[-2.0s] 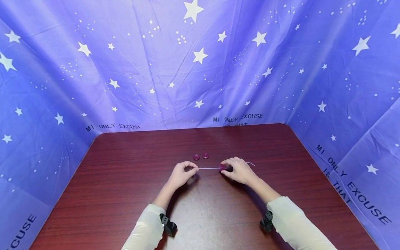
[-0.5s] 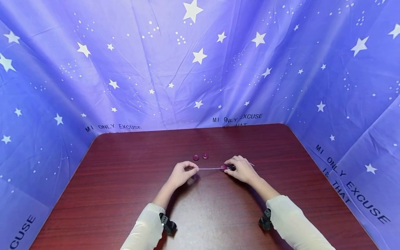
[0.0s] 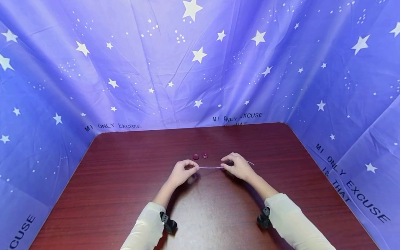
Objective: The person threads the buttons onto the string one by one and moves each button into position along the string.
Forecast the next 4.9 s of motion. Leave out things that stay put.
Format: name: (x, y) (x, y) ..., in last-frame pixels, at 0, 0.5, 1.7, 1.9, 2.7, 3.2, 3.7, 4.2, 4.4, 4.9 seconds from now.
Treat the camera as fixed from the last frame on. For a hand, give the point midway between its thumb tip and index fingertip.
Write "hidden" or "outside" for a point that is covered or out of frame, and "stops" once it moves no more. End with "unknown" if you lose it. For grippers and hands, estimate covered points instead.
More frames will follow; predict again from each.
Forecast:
thin pale string: (212, 167) (211, 168) (205, 166) stops
left hand: (201, 169) (202, 168) (205, 167) (204, 168) (201, 165) (197, 161) (199, 158) stops
right hand: (224, 164) (216, 163) (207, 169) (207, 169) (209, 169) stops

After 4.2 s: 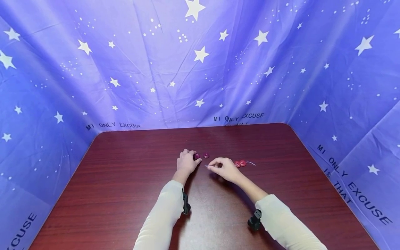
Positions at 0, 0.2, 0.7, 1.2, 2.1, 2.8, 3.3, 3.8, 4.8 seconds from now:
purple button: (198, 156) (197, 156) (198, 156) (198, 157) (198, 159) (199, 162) (202, 163) (204, 163) (205, 164)
left hand: (201, 157) (201, 157) (202, 158) (202, 158) (202, 161) (203, 164) (205, 165) stops

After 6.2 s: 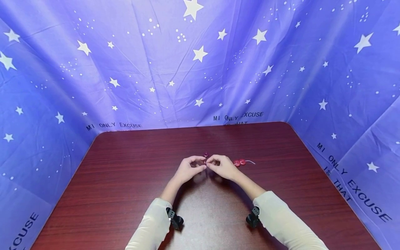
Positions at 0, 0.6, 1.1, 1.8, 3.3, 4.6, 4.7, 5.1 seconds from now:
purple button: (205, 162) (205, 163) (206, 163) (206, 163) (206, 164) (212, 164) stops

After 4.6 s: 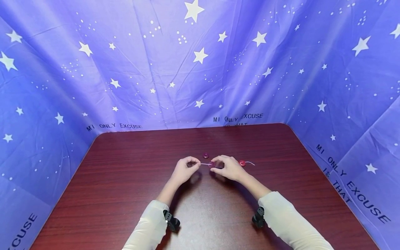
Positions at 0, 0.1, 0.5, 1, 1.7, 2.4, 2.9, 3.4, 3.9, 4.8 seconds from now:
right hand: (214, 167) (214, 167) (216, 167) (218, 167) (222, 168) (222, 168) (222, 168) (215, 165) (208, 167) (209, 168)

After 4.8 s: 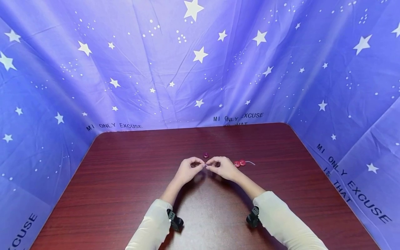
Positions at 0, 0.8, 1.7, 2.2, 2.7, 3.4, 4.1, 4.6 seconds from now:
purple button: (206, 155) (206, 155) (206, 155) (205, 155) (200, 155) (196, 158) (194, 163) (198, 164)
left hand: (207, 166) (203, 155) (210, 155) (209, 156) (205, 155) (200, 160) (198, 164) (199, 164)

